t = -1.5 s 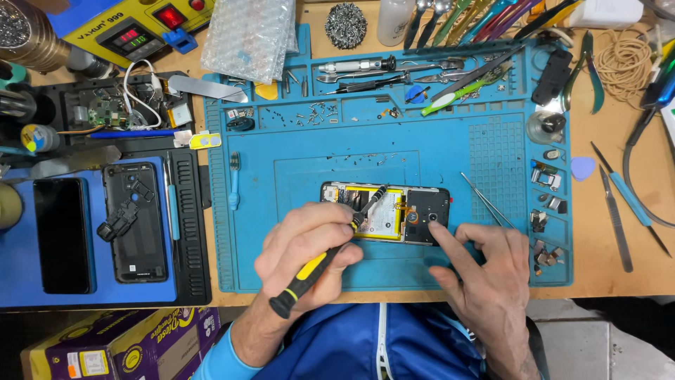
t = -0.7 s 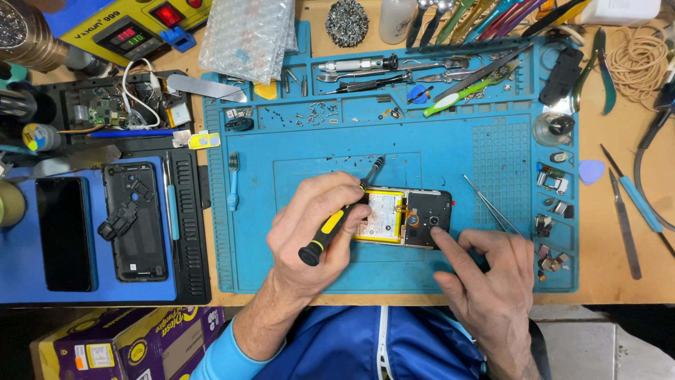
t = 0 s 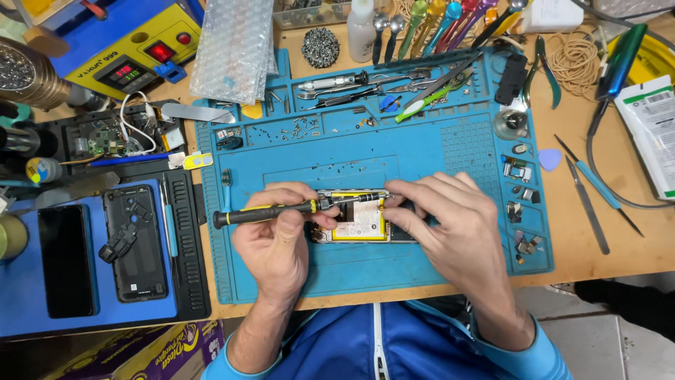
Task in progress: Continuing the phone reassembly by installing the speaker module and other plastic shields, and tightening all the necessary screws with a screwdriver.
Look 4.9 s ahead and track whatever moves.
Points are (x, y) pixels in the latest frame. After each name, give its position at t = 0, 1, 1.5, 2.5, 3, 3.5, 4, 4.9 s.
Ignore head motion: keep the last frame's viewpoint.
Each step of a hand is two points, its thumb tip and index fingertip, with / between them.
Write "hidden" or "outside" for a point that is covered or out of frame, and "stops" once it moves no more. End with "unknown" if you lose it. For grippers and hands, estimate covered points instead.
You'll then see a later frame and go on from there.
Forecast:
black and yellow screwdriver: (297, 208) (298, 210) (299, 212) (299, 224) (301, 220) (300, 223) (298, 230) (348, 260)
left hand: (293, 212)/(298, 200) (298, 214)/(302, 201) (302, 214)/(306, 203) (300, 231)/(308, 218) (292, 227)/(302, 217) (293, 231)/(303, 220) (296, 237)/(305, 225) (348, 270)/(349, 256)
right hand: (383, 209)/(387, 189) (383, 186)/(391, 188) (384, 189)/(392, 192) (389, 195)/(398, 198) (390, 219)/(404, 211) (391, 215)/(404, 211) (396, 212)/(399, 214) (441, 235)/(449, 237)

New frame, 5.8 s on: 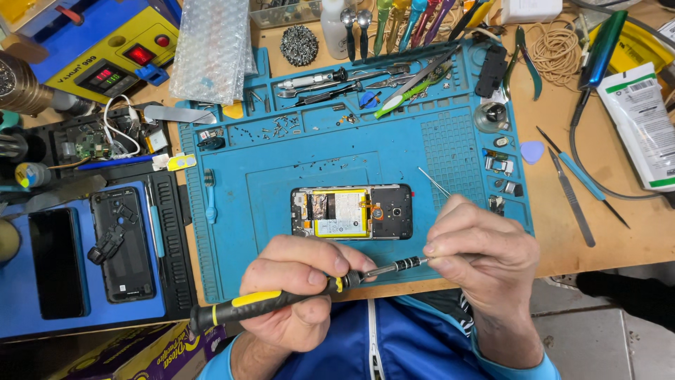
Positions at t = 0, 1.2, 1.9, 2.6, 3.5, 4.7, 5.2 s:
black and yellow screwdriver: (310, 289) (336, 250) (360, 207) (319, 191) (304, 206) (366, 237) (426, 194)
left hand: (313, 307)/(314, 284) (339, 261)/(343, 248) (378, 202)/(380, 191) (327, 194)/(322, 188) (309, 210)/(317, 205) (392, 227)/(387, 220) (438, 248)/(440, 190)
right hand: (429, 261)/(427, 251) (417, 223)/(422, 227) (436, 148)/(429, 146) (400, 183)/(407, 181) (411, 177)/(427, 168) (434, 154)/(437, 160) (395, 195)/(442, 224)

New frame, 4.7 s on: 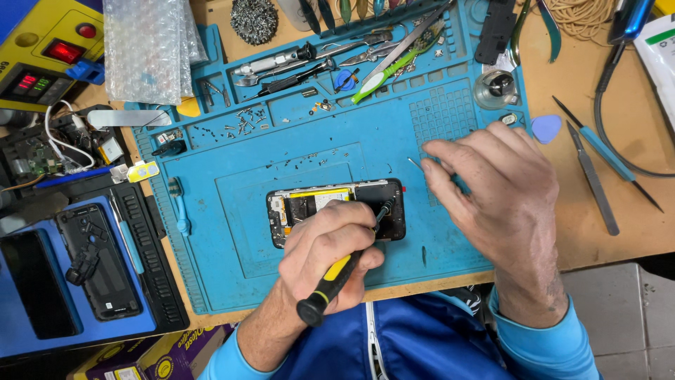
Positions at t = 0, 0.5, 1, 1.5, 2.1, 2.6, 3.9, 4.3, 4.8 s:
black and yellow screwdriver: (342, 268) (404, 224) hidden hidden outside (100, 307) (223, 223) (226, 233) (226, 233)
opened phone with yellow-edged battery: (335, 214) (335, 214) (335, 214) (335, 214) (335, 214) (324, 217) (318, 221) (316, 229) (328, 219)
left hand: (372, 253)/(368, 239) (420, 308)/(427, 209) (398, 230)/(394, 198) (397, 220)/(393, 227) outside/(82, 315) (106, 310)/(128, 289) (238, 230)/(216, 237) (290, 266)/(306, 237) (311, 250)/(311, 236)
right hand: (425, 145)/(429, 153) (369, 224)/(429, 259) (376, 219)/(336, 212) (367, 244)/(349, 193) (420, 287)/(441, 194) (317, 249)/(306, 221) (304, 236)/(295, 231) (348, 233)/(349, 202) (366, 241)/(357, 226)

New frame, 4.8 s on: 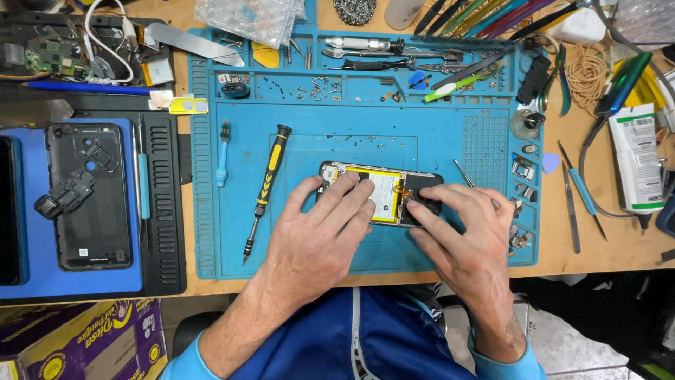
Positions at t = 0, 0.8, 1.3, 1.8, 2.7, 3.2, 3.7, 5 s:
opened phone with yellow-edged battery: (380, 195) (376, 194) (377, 194) (377, 194) (364, 192) (374, 200) (384, 196) (389, 195)
black plastic speaker module: (65, 194) (65, 194) (65, 194) (65, 194) (76, 188) (82, 184) (310, 244) (336, 193)
left hand: (369, 219)/(371, 205) (359, 210)/(364, 208) (359, 209)/(365, 204) (368, 211)/(364, 199) (68, 233)/(41, 230) (45, 196)/(52, 208) (308, 264)/(306, 243) (345, 220)/(335, 182)
right hand: (414, 221)/(410, 206) (410, 224)/(399, 214) (416, 222)/(405, 206) (414, 210)/(406, 204) (367, 213)/(348, 200) (371, 225)/(345, 208) (371, 208)/(354, 196) (384, 210)/(363, 200)

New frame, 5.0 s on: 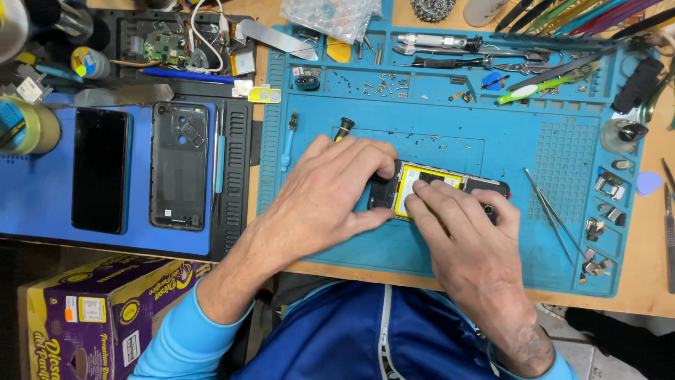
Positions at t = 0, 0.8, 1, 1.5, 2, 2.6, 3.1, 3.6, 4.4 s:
black plastic speaker module: (383, 189) (384, 194) (379, 191) (345, 228) (362, 212) (379, 195) (390, 195) (383, 194) (383, 192)
left hand: (389, 216)/(383, 177) (391, 212)/(392, 174) (387, 216)/(390, 164) (339, 226)/(347, 217) (310, 253)/(350, 229) (376, 226)/(382, 171) (383, 222)/(388, 172) (380, 221)/(387, 163) (377, 188)/(379, 173)
right hand: (430, 211)/(410, 199) (429, 199)/(403, 184) (436, 204)/(406, 184) (444, 203)/(409, 185) (430, 204)/(405, 196) (432, 204)/(409, 193) (431, 204)/(407, 192) (422, 198)/(395, 186) (428, 196)/(392, 189)

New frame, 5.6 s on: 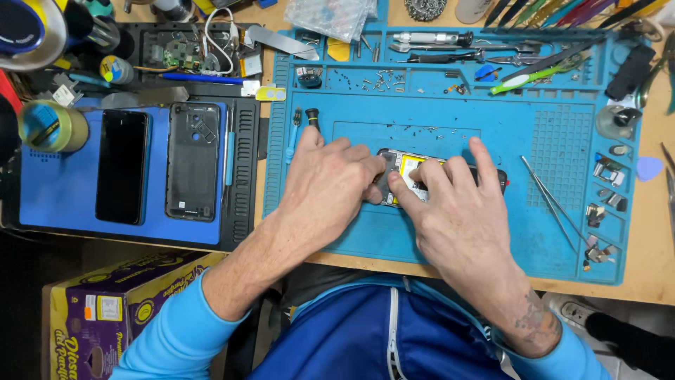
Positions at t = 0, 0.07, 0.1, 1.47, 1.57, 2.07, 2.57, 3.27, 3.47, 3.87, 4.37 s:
black and yellow screwdriver: (312, 118) (312, 118) (312, 118) (250, 167) (246, 158) (269, 166) (282, 181) (281, 169) (278, 164) (210, 165) (238, 150)
left hand: (382, 187)/(373, 173) (382, 188)/(365, 184) (382, 188)/(365, 182) (277, 164)/(280, 156) (276, 150)/(277, 142) (300, 143)/(305, 155) (291, 158)/(291, 160) (292, 149)/(282, 164) (290, 150)/(283, 165) (239, 140)/(253, 155) (274, 128)/(278, 139)
right hand: (420, 191)/(394, 176) (418, 191)/(393, 177) (420, 191)/(393, 176) (439, 215)/(417, 195) (429, 219)/(419, 193) (444, 107)/(438, 75) outside outside outside (332, 126)/(331, 129) (367, 143)/(366, 151)

